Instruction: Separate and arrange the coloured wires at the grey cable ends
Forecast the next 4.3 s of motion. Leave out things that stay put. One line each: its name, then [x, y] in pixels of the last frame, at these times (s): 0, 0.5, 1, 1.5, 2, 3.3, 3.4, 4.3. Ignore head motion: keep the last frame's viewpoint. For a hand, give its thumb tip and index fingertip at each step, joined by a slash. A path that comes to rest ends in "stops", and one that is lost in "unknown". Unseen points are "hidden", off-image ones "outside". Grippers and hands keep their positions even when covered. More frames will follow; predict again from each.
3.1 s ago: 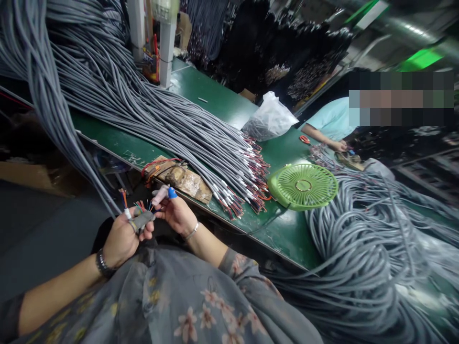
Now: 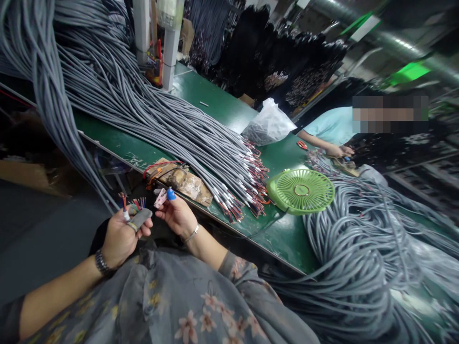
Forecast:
left hand: [151, 214]/[146, 215] [156, 218]/[148, 219] [149, 219]/[145, 220] [155, 212]/[148, 214] [151, 221]/[144, 223] [161, 244]/[151, 245] [159, 243]/[150, 246] [155, 228]/[148, 232]
right hand: [163, 185]/[159, 197] [163, 185]/[159, 195] [161, 190]/[159, 199] [166, 182]/[158, 194] [175, 185]/[167, 198] [148, 228]/[158, 226] [144, 236]/[156, 228] [150, 219]/[158, 221]

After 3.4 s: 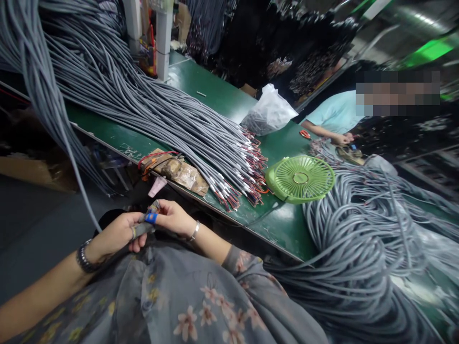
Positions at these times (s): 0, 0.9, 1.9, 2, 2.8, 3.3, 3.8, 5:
grey cable with coloured wire ends: [94, 218] [102, 208] [104, 210] [104, 210] [103, 207] [104, 206] [105, 207] [113, 196]
left hand: [155, 230]/[147, 234] [150, 216]/[144, 220] [150, 218]/[146, 224] [152, 219]/[147, 224] [146, 213]/[141, 216] [146, 213]/[139, 216] [144, 216]/[139, 220] [152, 208]/[150, 213]
right hand: [139, 224]/[152, 217] [144, 207]/[154, 210] [138, 207]/[149, 210] [138, 208]/[149, 211] [139, 208]/[150, 208] [139, 212]/[152, 210] [135, 208]/[149, 209] [158, 173]/[154, 185]

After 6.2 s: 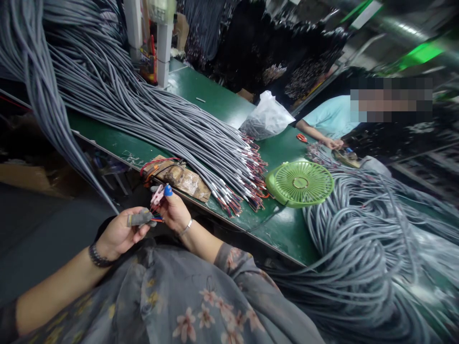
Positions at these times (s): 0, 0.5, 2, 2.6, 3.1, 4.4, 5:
grey cable with coloured wire ends: [114, 207] [110, 212] [111, 207] [110, 212] [111, 212] [108, 216] [112, 207]
left hand: [155, 217]/[151, 222] [154, 226]/[146, 234] [153, 217]/[147, 221] [154, 223]/[147, 229] [156, 216]/[148, 221] [154, 224]/[147, 230] [157, 213]/[151, 218]
right hand: [162, 180]/[155, 192] [151, 197]/[150, 210] [162, 179]/[153, 195] [161, 182]/[157, 195] [161, 183]/[156, 196] [157, 201]/[165, 208] [165, 186]/[157, 200]

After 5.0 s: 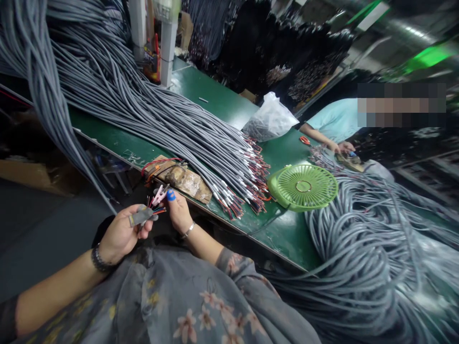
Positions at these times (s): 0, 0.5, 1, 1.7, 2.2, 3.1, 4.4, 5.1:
left hand: [157, 214]/[151, 219] [158, 218]/[152, 225] [154, 218]/[148, 226] [157, 216]/[151, 222] [153, 222]/[147, 229] [157, 216]/[152, 222] [154, 219]/[147, 223] [151, 212]/[142, 216]
right hand: [166, 187]/[157, 200] [164, 178]/[157, 195] [158, 185]/[157, 200] [165, 177]/[154, 192] [163, 179]/[156, 196] [160, 182]/[157, 194] [167, 178]/[156, 195] [162, 183]/[158, 192]

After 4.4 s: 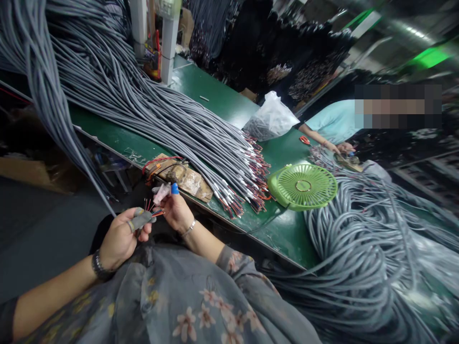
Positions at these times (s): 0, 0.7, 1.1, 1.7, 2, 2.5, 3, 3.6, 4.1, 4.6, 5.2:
grey cable with coloured wire ends: [111, 209] [113, 209] [112, 210] [111, 220] [111, 215] [114, 213] [109, 212] [109, 214] [110, 213] [110, 210] [109, 209]
left hand: [155, 217]/[148, 220] [152, 210]/[144, 214] [154, 217]/[147, 219] [159, 233]/[154, 237] [157, 222]/[149, 222] [160, 225]/[154, 231] [151, 218]/[144, 221] [151, 220]/[146, 223] [150, 220]/[144, 221] [148, 218]/[140, 219] [142, 212]/[136, 214]
right hand: [168, 176]/[157, 193] [163, 181]/[159, 190] [163, 183]/[154, 201] [146, 220]/[151, 220] [155, 219]/[157, 214] [144, 213]/[155, 213] [145, 207]/[153, 212] [140, 207]/[150, 211] [141, 208]/[149, 211] [139, 212]/[151, 211] [144, 212]/[155, 215]

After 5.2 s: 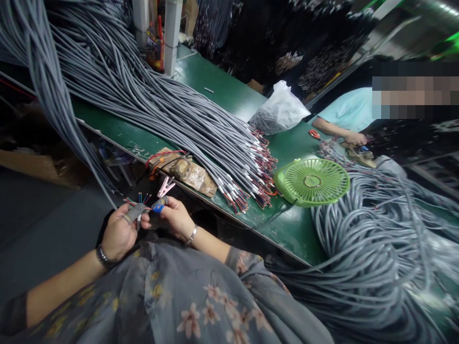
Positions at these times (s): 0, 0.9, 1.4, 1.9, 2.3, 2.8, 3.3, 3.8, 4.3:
grey cable with coloured wire ends: [113, 203] [112, 201] [115, 204] [119, 194] [121, 195] [121, 198] [118, 198] stops
left hand: [146, 206]/[140, 208] [150, 209]/[142, 210] [161, 216]/[151, 220] [153, 205]/[151, 210] [156, 206]/[152, 209] [157, 208]/[153, 214] [159, 207]/[151, 211] [156, 210]/[149, 213] [157, 208]/[151, 209]
right hand: [147, 206]/[158, 209] [150, 205]/[159, 211] [157, 197]/[166, 194] [170, 177]/[163, 194] [168, 170]/[159, 183] [171, 171]/[161, 188] [165, 174]/[159, 187] stops

